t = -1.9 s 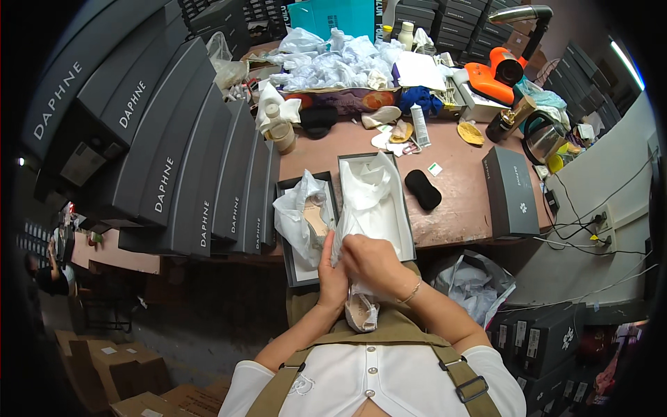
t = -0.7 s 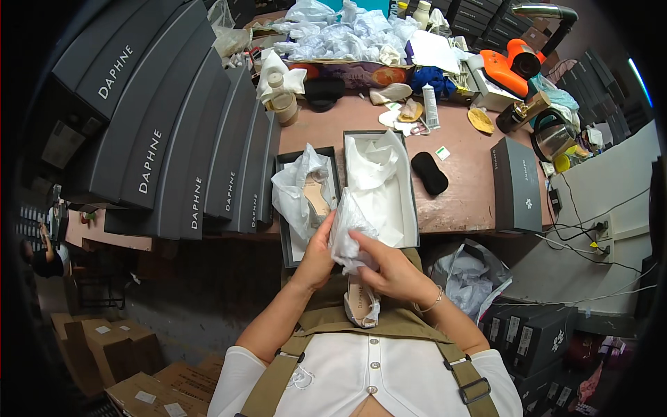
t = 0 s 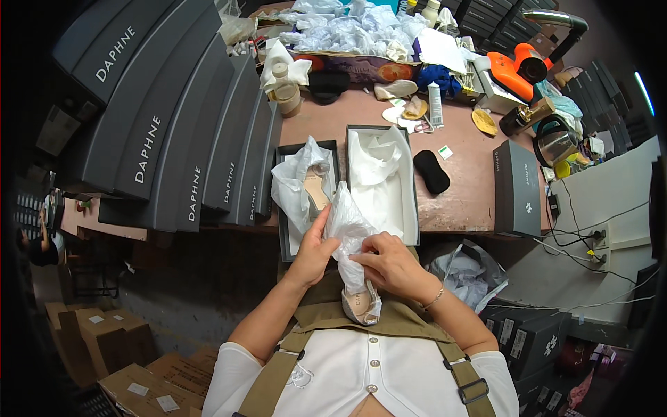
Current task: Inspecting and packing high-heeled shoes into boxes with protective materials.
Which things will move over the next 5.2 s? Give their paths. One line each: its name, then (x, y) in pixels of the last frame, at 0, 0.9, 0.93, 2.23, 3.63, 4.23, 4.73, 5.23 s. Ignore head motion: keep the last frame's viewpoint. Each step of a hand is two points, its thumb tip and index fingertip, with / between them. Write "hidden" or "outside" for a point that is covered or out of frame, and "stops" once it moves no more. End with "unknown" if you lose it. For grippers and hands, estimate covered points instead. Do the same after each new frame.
silver glitter high-heeled shoe: (354, 271) (363, 260) (363, 259) (342, 289) (364, 212) (376, 188) stops
silver glitter high-heeled shoe: (316, 188) (316, 188) (316, 188) (316, 188) (316, 188) (320, 207) (329, 291) (335, 293)
translucent white toe wrap: (349, 229) (353, 212) (353, 212) (366, 264) (361, 170) (366, 162) stops
translucent white toe wrap: (312, 154) (312, 154) (312, 154) (312, 154) (312, 154) (342, 169) (358, 270) (366, 275)
left hand: (340, 241)/(335, 205) (352, 239)/(345, 199) (353, 239)/(345, 198) (358, 268)/(369, 245) (358, 191)/(351, 155) (312, 219)/(305, 183) (346, 280)/(360, 254) (353, 282)/(368, 259)
right hand: (367, 271)/(354, 252) (364, 235)/(369, 192) (365, 233)/(370, 191) (387, 229)/(383, 233) (362, 222)/(372, 187) (367, 195)/(380, 155) (381, 263)/(370, 250) (411, 230)/(401, 229)

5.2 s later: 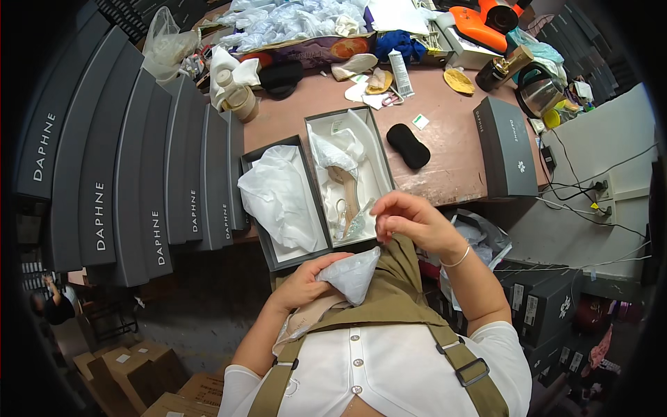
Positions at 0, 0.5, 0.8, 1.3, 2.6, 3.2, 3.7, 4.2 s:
silver glitter high-heeled shoe: (323, 298) (322, 296) (314, 288) (319, 248) (330, 250) (332, 250) (329, 240) (302, 257)
translucent white toe wrap: (351, 274) (347, 273) (332, 260) (296, 205) (312, 211) (320, 207) (324, 207) (343, 224)
left hand: (340, 283)/(351, 256) (337, 283)/(347, 255) (327, 265)/(334, 238) (306, 229)/(289, 201) (312, 233)/(300, 197) (330, 239)/(311, 211) (313, 234)/(298, 208) (298, 244)/(297, 205)
right hand: (384, 225)/(375, 224) (376, 256)/(370, 243) (349, 244)/(346, 239) (319, 219)/(304, 190) (340, 229)/(324, 200) (340, 237)/(335, 227) (355, 228)/(355, 224) (354, 207)/(350, 193)

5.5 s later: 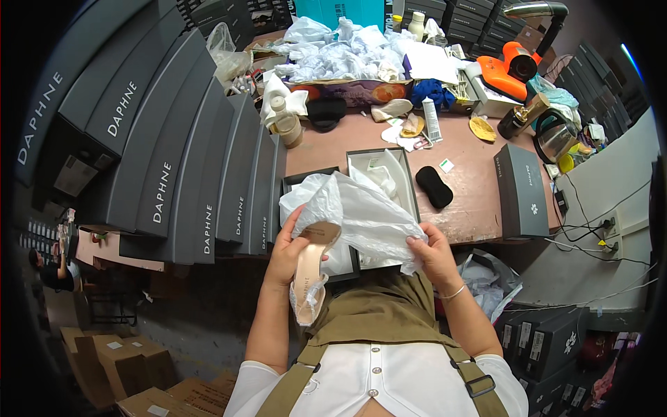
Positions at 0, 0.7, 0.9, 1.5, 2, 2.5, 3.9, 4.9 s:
silver glitter high-heeled shoe: (313, 252) (320, 243) (332, 248) (354, 272) (355, 276) (353, 275) (351, 280) (347, 281)
translucent white toe wrap: (360, 214) (353, 215) (336, 215) (349, 239) (352, 247) (344, 238) (344, 245) (357, 240)
left hand: (309, 238)/(306, 205) (313, 234)/(301, 198) (324, 241)/(307, 211) (333, 231)/(342, 223) (348, 259)/(334, 222) (344, 259)/(333, 214) (342, 269)/(332, 226) (341, 267)/(331, 229)
right hand: (409, 239)/(411, 236) (371, 212)/(375, 211) (344, 216)/(347, 213) (345, 279)/(344, 276) (380, 288)/(375, 265) (359, 261)/(353, 230) (366, 266)/(369, 262) (355, 265)/(354, 258)

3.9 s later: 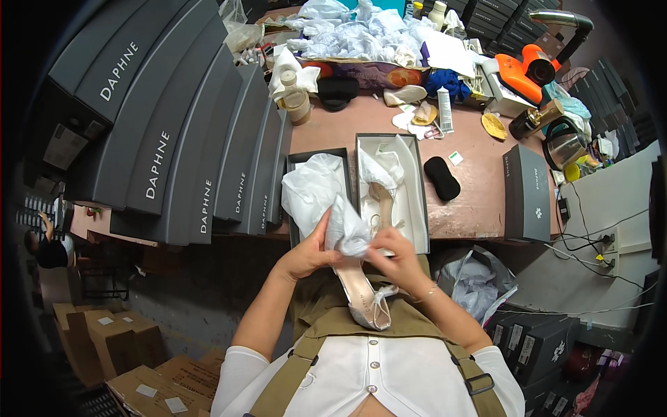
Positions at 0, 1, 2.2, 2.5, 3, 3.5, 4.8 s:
silver glitter high-heeled shoe: (352, 267) (348, 267) (347, 297) (349, 287) (339, 282) (354, 268) (331, 254)
translucent white toe wrap: (347, 229) (362, 226) (334, 277) (337, 264) (354, 262) (371, 236) (349, 217)
left hand: (343, 255)/(335, 208) (341, 252)/(334, 212) (358, 273)/(364, 255) (352, 268)/(357, 253) (355, 253)/(359, 231) (345, 254)/(348, 225) (328, 237)/(322, 208)
right hand: (369, 253)/(372, 250) (358, 252)/(358, 245) (319, 280)/(312, 275) (400, 244)/(378, 203) (379, 248)/(365, 235) (368, 265)/(368, 261) (386, 198)/(391, 198)

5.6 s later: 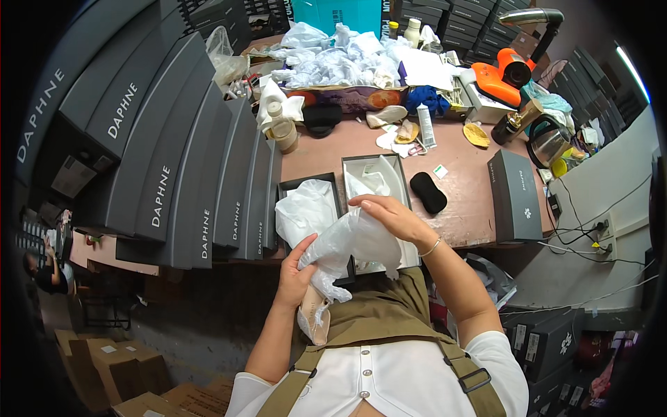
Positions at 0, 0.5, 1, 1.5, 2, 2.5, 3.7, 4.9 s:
silver glitter high-heeled shoe: (326, 276) (328, 267) (343, 279) (346, 280) (341, 276) (354, 270) stops
translucent white toe wrap: (351, 244) (325, 237) (336, 250) (337, 244) (330, 236) (345, 231) (341, 225) (346, 223)
left hand: (318, 264)/(317, 235) (317, 259)/(309, 230) (321, 264)/(320, 244) (334, 263)/(325, 236) (332, 260)/(326, 236) (347, 255)/(334, 230) (347, 241)/(330, 217) (325, 287)/(319, 263)
right hand: (361, 214)/(353, 205) (343, 221)/(344, 215) (334, 294)/(325, 284) (347, 283)/(342, 267) (349, 258)/(341, 245) (360, 253)/(354, 234) (365, 250)/(350, 221) (363, 250)/(358, 216)

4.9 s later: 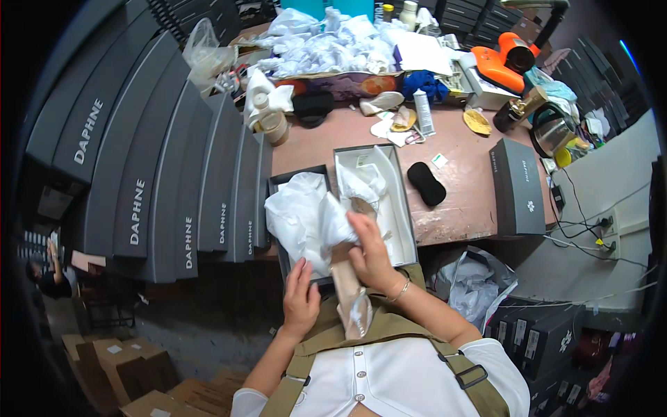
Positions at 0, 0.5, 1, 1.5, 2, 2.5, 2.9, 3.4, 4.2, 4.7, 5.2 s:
silver glitter high-heeled shoe: (344, 267) (336, 239) (302, 243) (307, 252) (370, 291) (389, 226) (384, 233) (397, 232) (416, 235) (399, 232) (393, 233)
translucent white toe wrap: (337, 222) (328, 220) (322, 289) (325, 292) (368, 279) (383, 192) (379, 202) (395, 195) (403, 190) (392, 195) (369, 195)
white protective tissue sheet: (297, 215) (297, 215) (297, 215) (297, 215) (297, 215) (297, 215) (297, 215) (298, 228) (303, 248) (300, 217) (297, 196)
left hand: (319, 287)/(312, 263) (330, 267)/(327, 248) (296, 253)/(310, 243) (294, 248)/(311, 242) (345, 297)/(339, 297) (331, 218)/(320, 192) (325, 210)/(322, 191) (288, 255)/(288, 238) (257, 220)/(266, 213) (284, 251)/(253, 230) (271, 232)/(270, 220)
right hand: (356, 249)/(349, 215) (354, 232)/(347, 204) (341, 253)/(331, 233) (349, 252)/(338, 235) (390, 292)/(360, 279) (404, 273)/(390, 240) (404, 276)/(392, 252) (411, 280)/(397, 251) (439, 293)/(408, 263) (420, 278)/(396, 257) (434, 261)/(380, 239)

